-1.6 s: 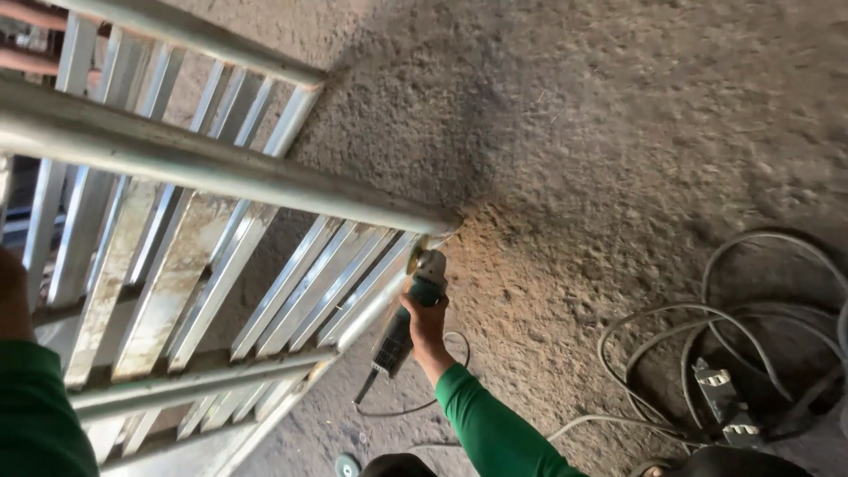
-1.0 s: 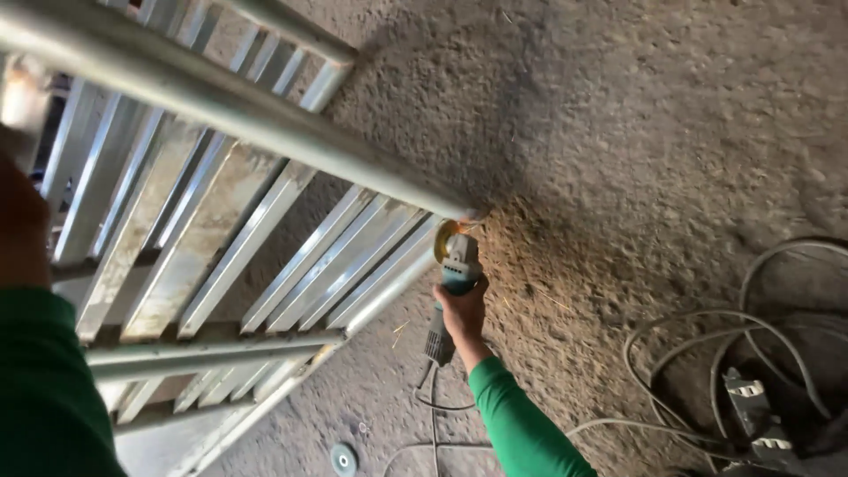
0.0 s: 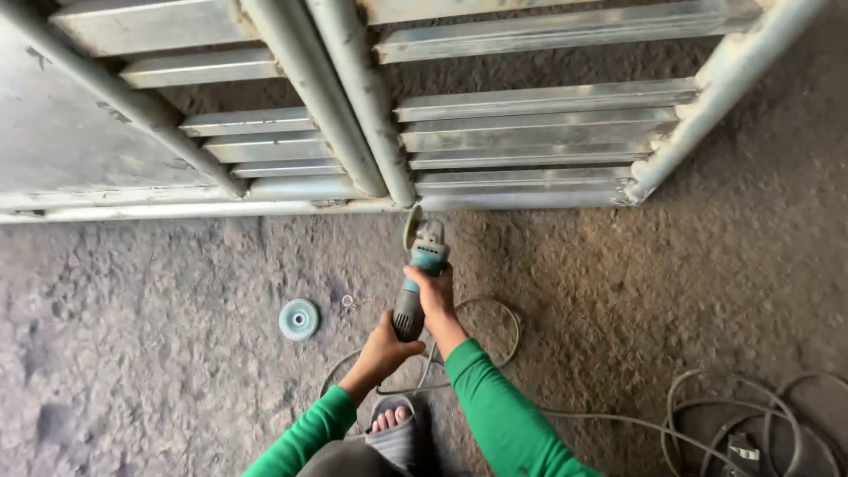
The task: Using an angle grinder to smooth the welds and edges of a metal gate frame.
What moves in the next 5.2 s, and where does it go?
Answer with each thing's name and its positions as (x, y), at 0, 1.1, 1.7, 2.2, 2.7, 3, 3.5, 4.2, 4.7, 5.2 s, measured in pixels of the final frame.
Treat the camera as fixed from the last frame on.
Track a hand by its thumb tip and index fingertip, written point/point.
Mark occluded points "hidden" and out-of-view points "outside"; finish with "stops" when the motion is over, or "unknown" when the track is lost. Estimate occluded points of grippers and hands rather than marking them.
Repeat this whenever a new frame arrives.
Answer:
teal and gray corded angle grinder: (420, 272) (423, 258) (399, 267) (408, 276) (388, 254) (395, 250) (398, 250) (410, 247) stops
left hand: (426, 348)/(399, 316) (416, 324)/(393, 303) (387, 334)/(359, 316) (397, 336)/(362, 311) (359, 288)/(348, 266) (362, 283)/(356, 257) (360, 286)/(350, 261) (371, 289)/(358, 264) (376, 293)/(359, 269) (378, 294)/(363, 272)
right hand: (400, 266)/(433, 261) (400, 242)/(430, 248) (382, 252)/(399, 262) (407, 250)/(403, 269) (395, 233)/(388, 247) (405, 230)/(394, 241) (403, 224)/(397, 242) (406, 224)/(405, 244) stops

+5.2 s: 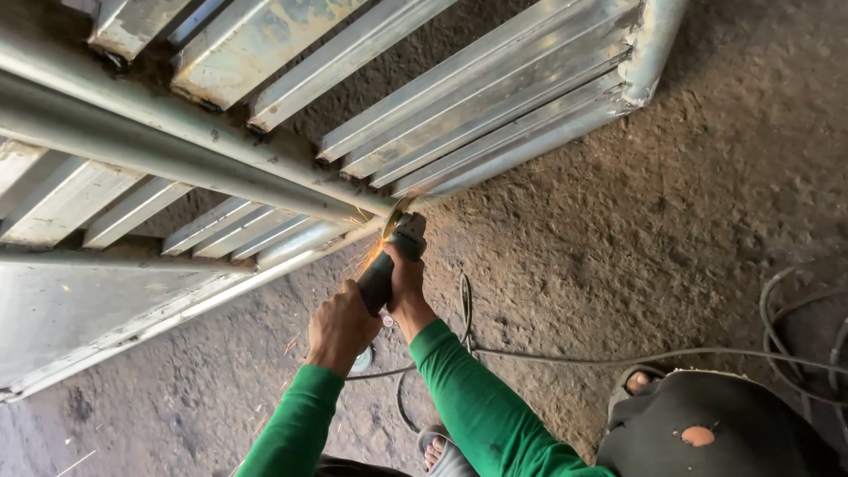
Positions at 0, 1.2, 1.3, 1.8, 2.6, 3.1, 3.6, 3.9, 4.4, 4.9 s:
teal and gray corded angle grinder: (394, 260) (378, 273) (365, 275) (379, 274) (373, 268) (376, 267) (373, 270) (371, 272) (372, 275) (378, 269)
left hand: (375, 319)/(356, 302) (350, 333)/(337, 316) (349, 335)/(333, 319) (344, 319)/(333, 297) (333, 313)/(327, 292) (338, 312)/(331, 289) (338, 307)/(329, 288) (338, 311)/(330, 291) stops
right hand: (377, 238)/(396, 249) (362, 253)/(371, 266) (362, 260)/(369, 270) (371, 255)/(372, 266) (366, 248)/(368, 262) (373, 245)/(373, 256) (370, 247)/(372, 257) stops

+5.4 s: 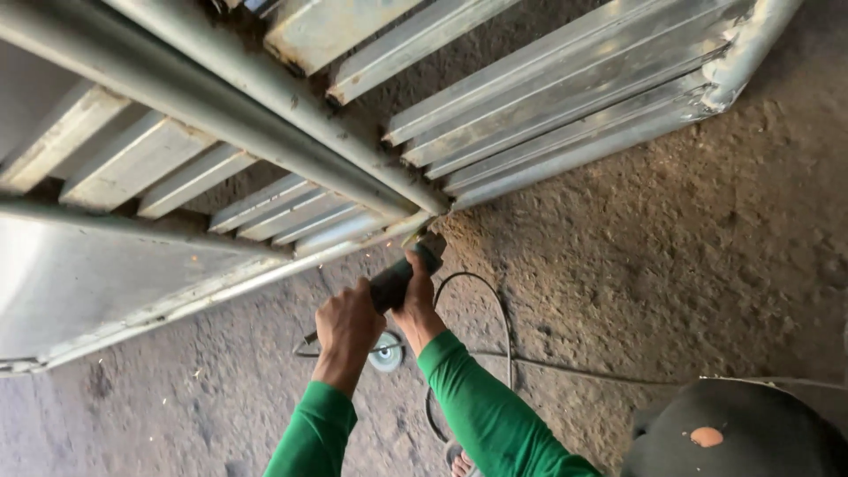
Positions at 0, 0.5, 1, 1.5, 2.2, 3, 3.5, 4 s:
teal and gray corded angle grinder: (405, 270) (404, 261) (417, 267) (421, 262) (420, 263) (427, 262) (428, 247) (432, 263)
left hand: (376, 313)/(365, 294) (375, 314)/(365, 295) (383, 307)/(374, 285) (389, 310)/(378, 289) (384, 309)/(374, 287) (393, 303)/(384, 284) (398, 305)/(387, 285) (401, 303)/(390, 287)
right hand: (407, 248)/(406, 261) (403, 247)/(407, 259) (416, 243)/(415, 255) (418, 245)/(417, 258) (416, 246)/(416, 258) (423, 231)/(426, 244) stops

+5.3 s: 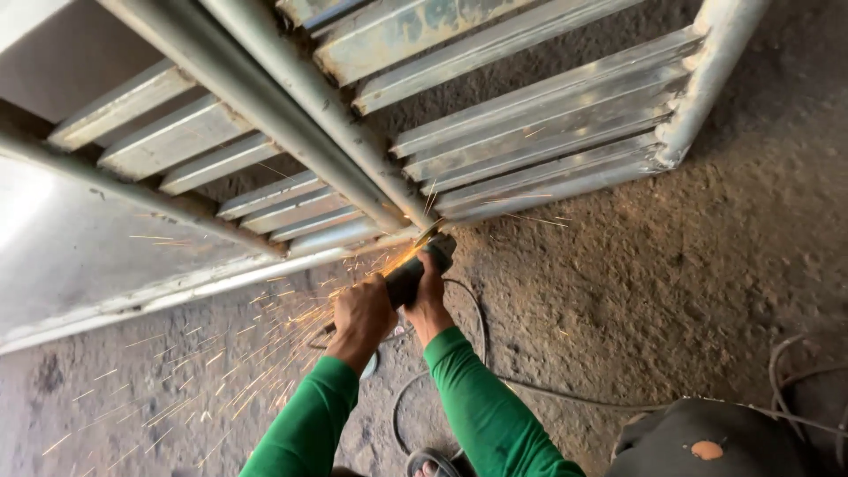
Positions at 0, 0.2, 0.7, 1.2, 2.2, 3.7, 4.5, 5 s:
teal and gray corded angle grinder: (416, 269) (411, 276) (392, 280) (400, 275) (446, 250) (450, 246) stops
left hand: (385, 312)/(375, 296) (379, 316)/(372, 301) (362, 319)/(351, 301) (372, 321)/(361, 303) (476, 306)/(452, 297) (487, 307)/(462, 295) (484, 299)/(461, 293) (486, 299)/(461, 293)
right hand: (410, 245)/(414, 263) (405, 254)/(410, 270) (390, 257)/(389, 272) (396, 259)/(395, 270) (419, 257)/(452, 231) (432, 256)/(462, 232) (427, 256)/(451, 229) (427, 253)/(449, 225)

